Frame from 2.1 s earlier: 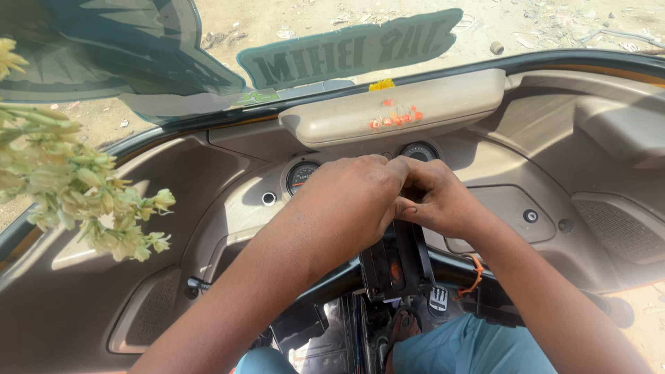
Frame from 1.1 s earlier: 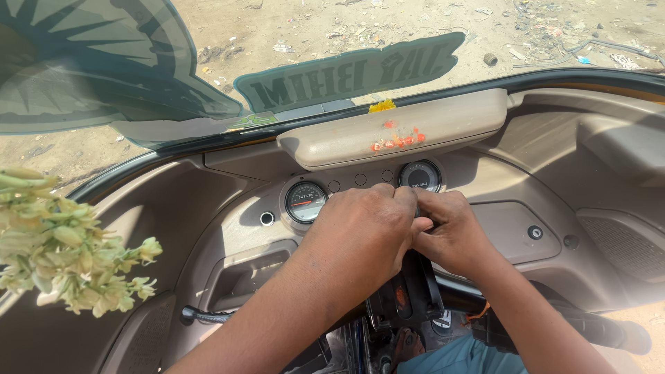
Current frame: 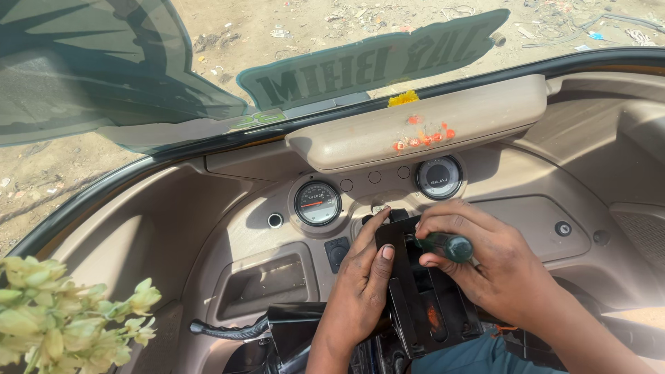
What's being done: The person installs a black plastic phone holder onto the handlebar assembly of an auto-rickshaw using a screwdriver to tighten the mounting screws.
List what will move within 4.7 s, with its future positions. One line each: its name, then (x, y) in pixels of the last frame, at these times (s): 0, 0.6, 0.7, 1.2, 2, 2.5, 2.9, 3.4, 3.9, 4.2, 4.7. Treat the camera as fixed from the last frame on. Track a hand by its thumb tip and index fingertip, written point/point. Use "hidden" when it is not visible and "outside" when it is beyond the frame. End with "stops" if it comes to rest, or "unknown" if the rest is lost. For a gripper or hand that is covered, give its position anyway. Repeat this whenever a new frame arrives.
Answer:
green-handled screwdriver: (439, 244) (432, 243) (431, 252) (458, 246) (450, 247) (439, 249) (434, 249) (427, 249) (422, 258) hidden hidden
black phone holder: (424, 286) (424, 293) (421, 293) (420, 290) (422, 287) (420, 290) (424, 293) (421, 293) (424, 287) (420, 294) (411, 294)
left hand: (389, 242)/(399, 235) (389, 247)/(405, 234) (391, 246)/(407, 232) (387, 248)/(403, 241) (380, 245)/(405, 239) (384, 247)/(408, 246) (378, 254)/(414, 265) (379, 247)/(402, 233) (387, 250)/(408, 233) (376, 256)/(401, 244) (381, 255)/(401, 241)
right hand: (420, 259)/(423, 230) (396, 250)/(425, 228) (403, 266)/(414, 220) (491, 249)/(437, 245) (470, 260)/(430, 245) (433, 263)/(412, 252) (400, 233)/(367, 241) (447, 208)/(369, 186) (404, 215)/(387, 158) (397, 239)/(337, 237) (442, 234)/(417, 232)

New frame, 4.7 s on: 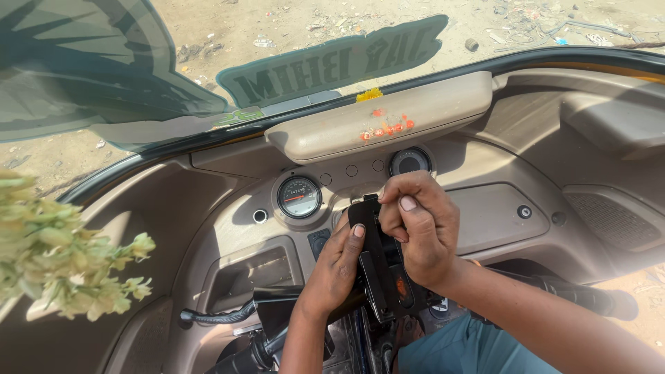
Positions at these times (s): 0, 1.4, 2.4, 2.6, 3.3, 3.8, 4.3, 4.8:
left hand: (360, 225)/(380, 215) (356, 224)/(372, 207) (341, 213)/(362, 194) (370, 209)/(381, 215) (371, 207)/(376, 199) (356, 218)/(368, 204) (370, 213)/(366, 210) (360, 216)/(369, 200)
right hand: (408, 198)/(387, 198) (401, 215)/(372, 224) (383, 197)/(360, 191) (380, 195)/(358, 188) (395, 199)/(376, 194) (383, 195)/(359, 197) (391, 198)/(367, 200) (401, 202)/(379, 204)

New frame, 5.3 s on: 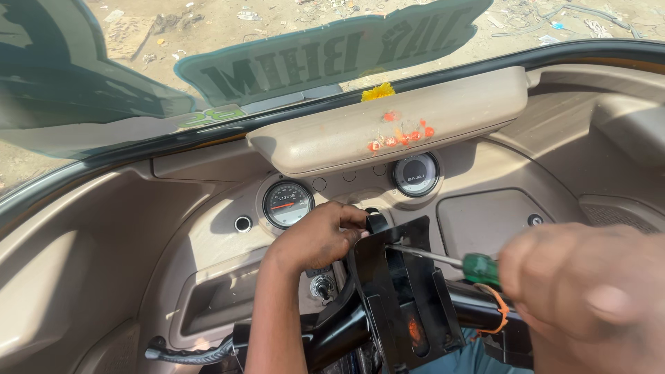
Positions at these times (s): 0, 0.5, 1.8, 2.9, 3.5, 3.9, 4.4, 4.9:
green-handled screwdriver: (473, 266) (469, 250) hidden (445, 252) hidden hidden hidden hidden
black phone holder: (406, 294) (402, 290) (376, 298) (386, 302) (408, 301) (406, 297) stops
left hand: (352, 239)/(373, 228) (355, 267)/(365, 244) (355, 275)/(357, 256) (368, 270)/(369, 266) (383, 271)/(385, 260) (382, 267)/(371, 271) (380, 267)/(371, 276) (378, 266)/(370, 276)
right hand: (631, 307)/(571, 272) (419, 252)/(416, 213) (386, 237)/(362, 235) (388, 238)/(370, 236) (398, 230)/(385, 224) (430, 227)/(402, 215) (384, 229)/(369, 230) (377, 233)/(364, 234)

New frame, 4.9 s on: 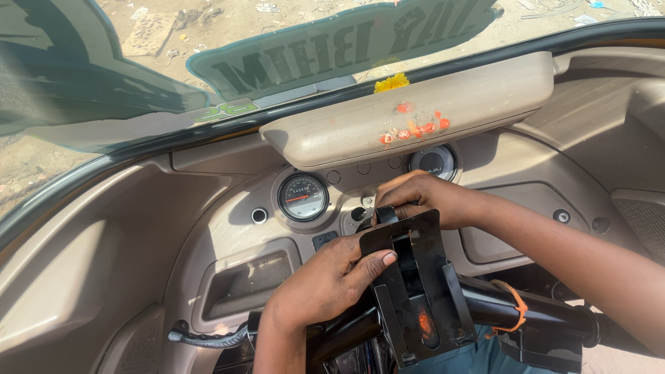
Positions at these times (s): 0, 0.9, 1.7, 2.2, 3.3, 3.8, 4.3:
black phone holder: (417, 287) (417, 285) (406, 265) (411, 267) (408, 263) (402, 244) (405, 349)
left hand: (391, 255)/(382, 266) (394, 253)/(396, 247) (389, 243)/(386, 222) (392, 241)/(387, 216) (396, 240)/(392, 212) (393, 237)/(393, 214) outside
right hand: (391, 222)/(377, 224) (392, 232)/(387, 231) (409, 191)/(394, 179) outside outside outside outside

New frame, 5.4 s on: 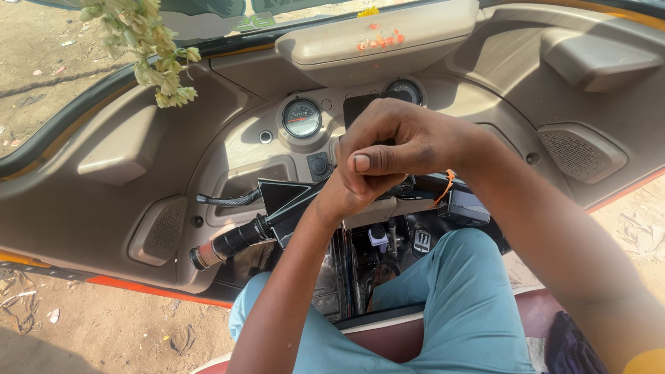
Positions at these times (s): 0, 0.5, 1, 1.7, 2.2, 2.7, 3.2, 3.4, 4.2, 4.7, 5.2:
green-handled screwdriver: hidden hidden hidden hidden hidden hidden (381, 167) (373, 158) (374, 170) (366, 170) (366, 159)
black phone holder: (361, 109) (361, 106) (366, 103) (361, 126) (375, 110) (374, 99) (353, 114) (356, 116) (366, 125) (362, 127) (360, 132)
left hand: (400, 179)/(399, 167) (400, 160)/(390, 164) (389, 186)/(393, 169) (400, 171)/(400, 155) (393, 189)/(398, 181) (401, 158)/(396, 150) (405, 155)/(393, 149) (402, 153)/(391, 157) (371, 213)/(353, 147) (380, 196)/(370, 156) (365, 194)/(366, 166)
right hand: (355, 173)/(381, 186) (372, 95)/(371, 147) (337, 127)/(370, 165) (397, 89)/(404, 143) (334, 150)/(383, 174) (360, 117)/(373, 157) (368, 92)/(380, 141) (349, 106)/(367, 141) (403, 136)/(396, 176) (379, 117)/(381, 163) (384, 94)/(391, 148)

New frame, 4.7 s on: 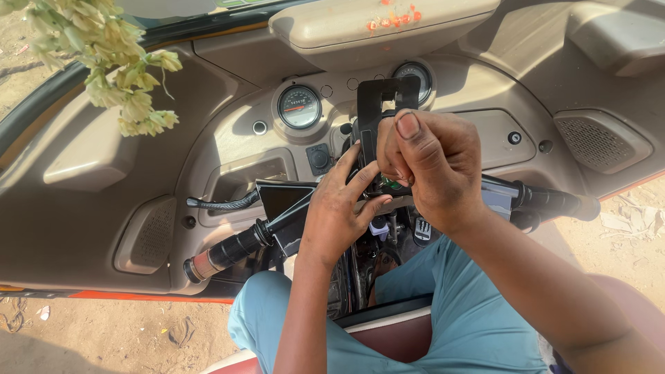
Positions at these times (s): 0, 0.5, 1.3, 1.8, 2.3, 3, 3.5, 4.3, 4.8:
green-handled screwdriver: (392, 184) (389, 169) (404, 150) (405, 129) (395, 132) (391, 145) (414, 132) (492, 221) (482, 223)
left hand: (392, 201)/(380, 157) (374, 200)/(376, 169) (342, 218)/(346, 187) (364, 198)/(356, 177) (384, 185)/(358, 163) (382, 184)/(376, 146) (381, 190)/(378, 162) (375, 172)/(356, 156) (376, 177)/(356, 165)
right hand: (411, 120)/(408, 174) (416, 90)/(418, 154) (445, 41)/(449, 111) (453, 21)/(462, 84) (433, 24)/(443, 88) (421, 39)/(429, 110) (460, 31)/(466, 89) (418, 156)/(422, 167) (410, 170)/(424, 180)

